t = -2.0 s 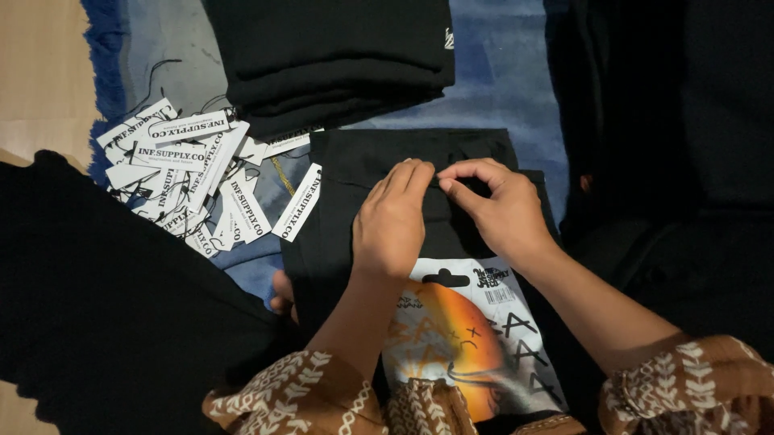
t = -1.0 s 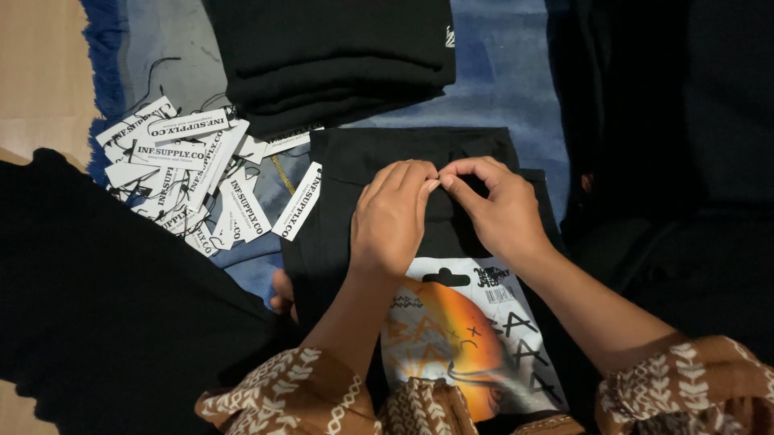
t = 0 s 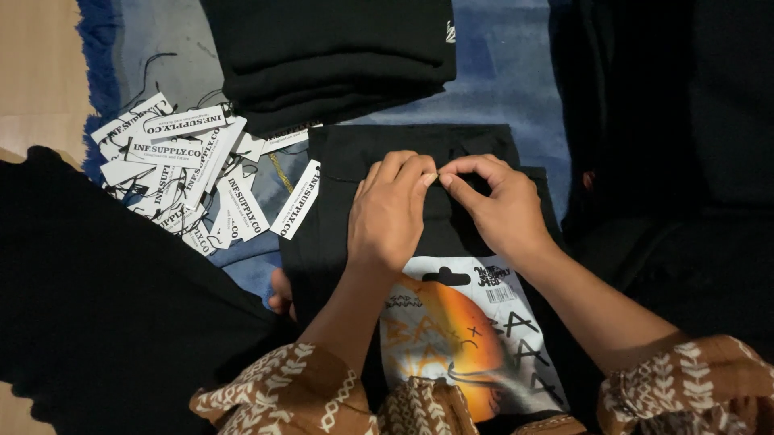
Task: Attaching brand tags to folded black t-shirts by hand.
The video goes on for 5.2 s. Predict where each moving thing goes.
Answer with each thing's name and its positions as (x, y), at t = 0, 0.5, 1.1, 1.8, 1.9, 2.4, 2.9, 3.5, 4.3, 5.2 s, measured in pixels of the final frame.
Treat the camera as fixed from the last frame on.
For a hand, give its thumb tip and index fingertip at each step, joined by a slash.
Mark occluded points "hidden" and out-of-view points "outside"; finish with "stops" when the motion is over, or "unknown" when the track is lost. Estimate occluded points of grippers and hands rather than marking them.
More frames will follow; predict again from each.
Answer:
white brand tag with black string: (296, 198) (296, 198) (296, 198) (296, 198) (296, 198) (296, 198) (296, 198) (331, 206) (388, 195) (419, 185)
left hand: (430, 175)/(431, 176) (431, 176)/(429, 178) (439, 181)/(434, 180) (429, 185)/(431, 182) (428, 185)/(432, 181) (429, 186)/(432, 180) (432, 186)/(432, 182) (430, 181)/(429, 180) (440, 189)/(403, 170) (439, 188)/(426, 195)
right hand: (447, 183)/(446, 175) (446, 183)/(445, 174) (449, 181)/(445, 173) (446, 182)/(447, 174) (445, 185)/(447, 173) (441, 183)/(447, 174) (444, 179)/(444, 174) (495, 154)/(490, 149) (452, 188)/(448, 175) (471, 170)/(467, 165)

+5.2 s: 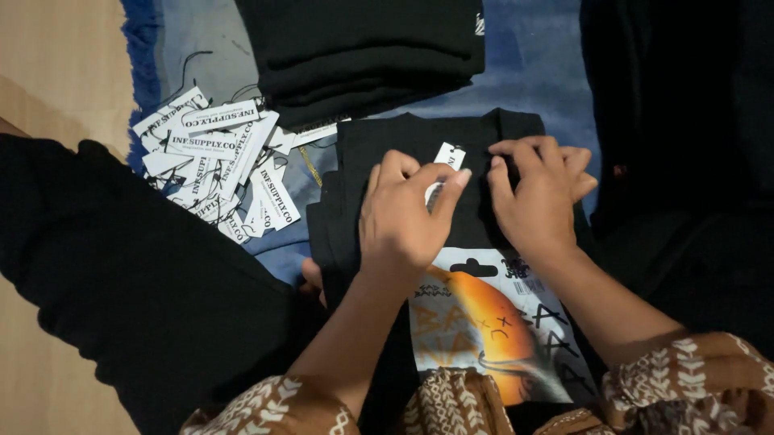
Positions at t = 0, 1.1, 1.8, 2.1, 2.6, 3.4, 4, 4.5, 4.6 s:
white brand tag with black string: (440, 176) (470, 182) (438, 162) (440, 165) stops
left hand: (462, 180)/(449, 187) (495, 219)/(475, 166) (441, 151)/(444, 157) (441, 148)/(440, 158) stops
right hand: (498, 161)/(493, 155) (514, 162)/(519, 158) (499, 162)/(496, 151) (480, 179)/(477, 178) (455, 193)/(478, 176) (446, 205)/(469, 198) (457, 223)/(473, 207) (450, 226)/(477, 196) (450, 222)/(475, 199)

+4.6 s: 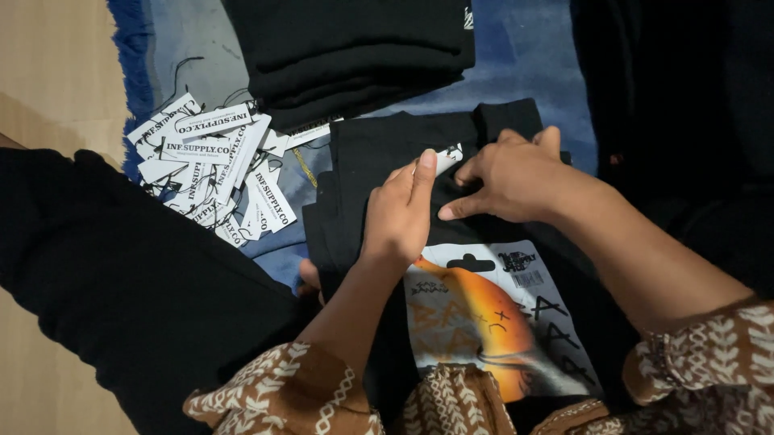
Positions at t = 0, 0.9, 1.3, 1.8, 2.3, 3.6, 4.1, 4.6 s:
white brand tag with black string: (435, 164) (431, 164) (429, 165) (432, 167) (429, 163) (454, 176) stops
left hand: (429, 151)/(426, 160) (428, 150)/(425, 161) (426, 147)/(420, 163) (428, 149)/(424, 165) (419, 150)/(421, 161) (472, 197)/(463, 162) (465, 190)/(456, 174) (458, 185)/(457, 174)
right hand: (445, 219)/(470, 196) (442, 208)/(460, 181) (516, 154)/(506, 141) (464, 200)/(466, 163) (459, 198)/(464, 160) (463, 210)/(459, 174) (480, 185)/(481, 174) (470, 168)/(486, 132)

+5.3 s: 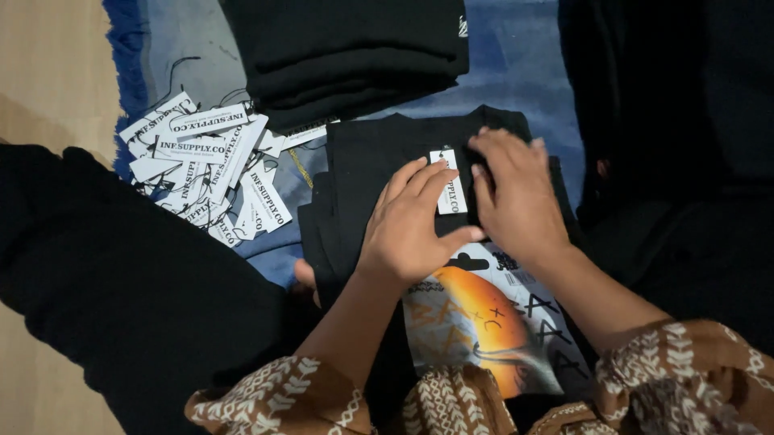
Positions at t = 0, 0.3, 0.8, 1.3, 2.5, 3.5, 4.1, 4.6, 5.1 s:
white brand tag with black string: (449, 181) (440, 169) (424, 165) (423, 166) (426, 166) (449, 177) (446, 191) stops
left hand: (475, 233)/(452, 174) (443, 177)/(442, 168) (423, 162)/(430, 158) (425, 157)/(426, 157) (434, 164)/(434, 158) (453, 175)/(445, 173) (455, 201)/(449, 171) (457, 199)/(452, 172) (473, 219)/(450, 173)
right hand: (475, 168)/(471, 140) (475, 176)/(458, 158) (481, 184)/(450, 158) (478, 186)/(448, 159) (441, 187)/(455, 185) (457, 190)/(464, 156) (477, 166)/(486, 123) (478, 167)/(496, 113) (492, 145)/(489, 124)

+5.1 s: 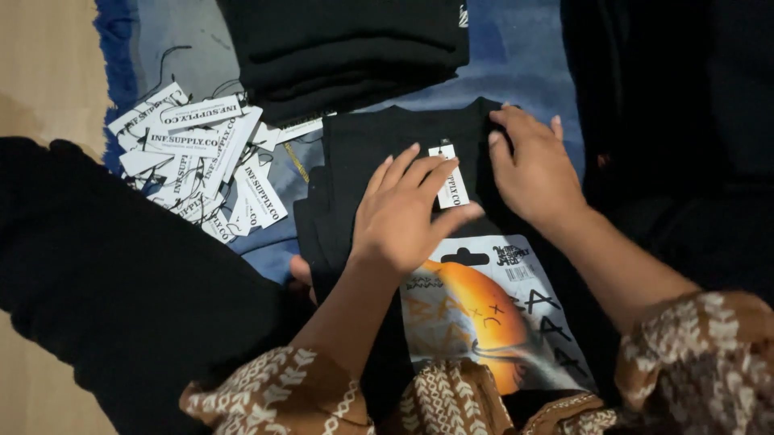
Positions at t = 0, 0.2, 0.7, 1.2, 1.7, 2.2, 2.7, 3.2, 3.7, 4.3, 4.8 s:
white brand tag with black string: (449, 176) (442, 165) (428, 157) (439, 165) (444, 170) stops
black t-shirt with banana print: (460, 254) (460, 254) (460, 254) (460, 254) (460, 254) (458, 249) (452, 248) (452, 246) (448, 239) (448, 237) (447, 244)
left hand: (476, 212)/(453, 165) (453, 181)/(449, 159) (427, 152)/(439, 151) (454, 178)/(442, 158) (400, 148)/(394, 128) (351, 125)/(310, 114) (366, 124)/(346, 111) (347, 150)/(309, 144) (337, 139)/(312, 137) (344, 145)/(325, 153) (347, 159)/(323, 158)
right hand: (495, 137)/(493, 116) (482, 166)/(469, 144) (489, 175)/(458, 147) (489, 175)/(457, 161) (511, 149)/(522, 118) (505, 121)/(541, 108) (508, 114)/(543, 101) (509, 133)/(551, 110) (514, 119)/(527, 103) (522, 123)/(536, 118) (492, 146)/(528, 162)

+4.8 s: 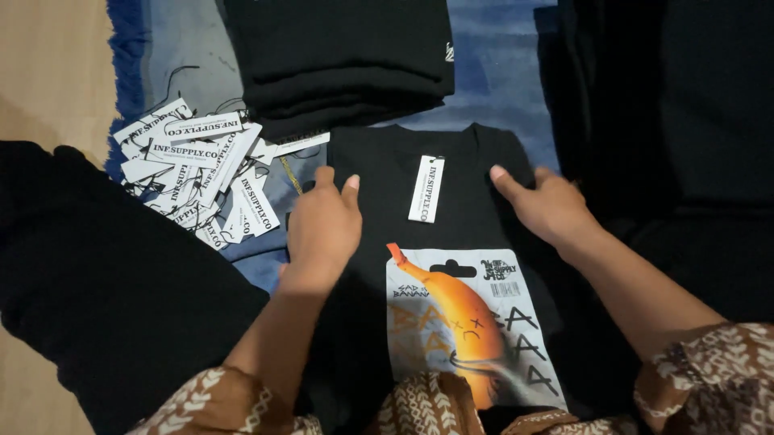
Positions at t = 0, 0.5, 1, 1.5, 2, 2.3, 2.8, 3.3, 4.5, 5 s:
white brand tag with black string: (426, 188) (426, 188) (431, 194) (426, 185) (425, 185) (426, 185) (426, 185) (426, 186) (442, 201) (451, 188)
left hand: (350, 180)/(327, 179) (361, 192)/(328, 146) (466, 245)/(426, 174) (439, 195)/(425, 171) (439, 192)/(425, 171) (440, 193)/(428, 171) (441, 194)/(428, 169) (441, 192)/(429, 171) (444, 203)/(434, 180) (422, 141)/(411, 118)
right hand: (491, 172)/(526, 189) (494, 194)/(530, 165) (468, 194)/(452, 167) (469, 211)/(442, 176) (474, 215)/(439, 188) (450, 207)/(445, 195) (439, 205)/(438, 184) (437, 200)/(450, 185) (462, 209)/(450, 169) (503, 150)/(492, 124)

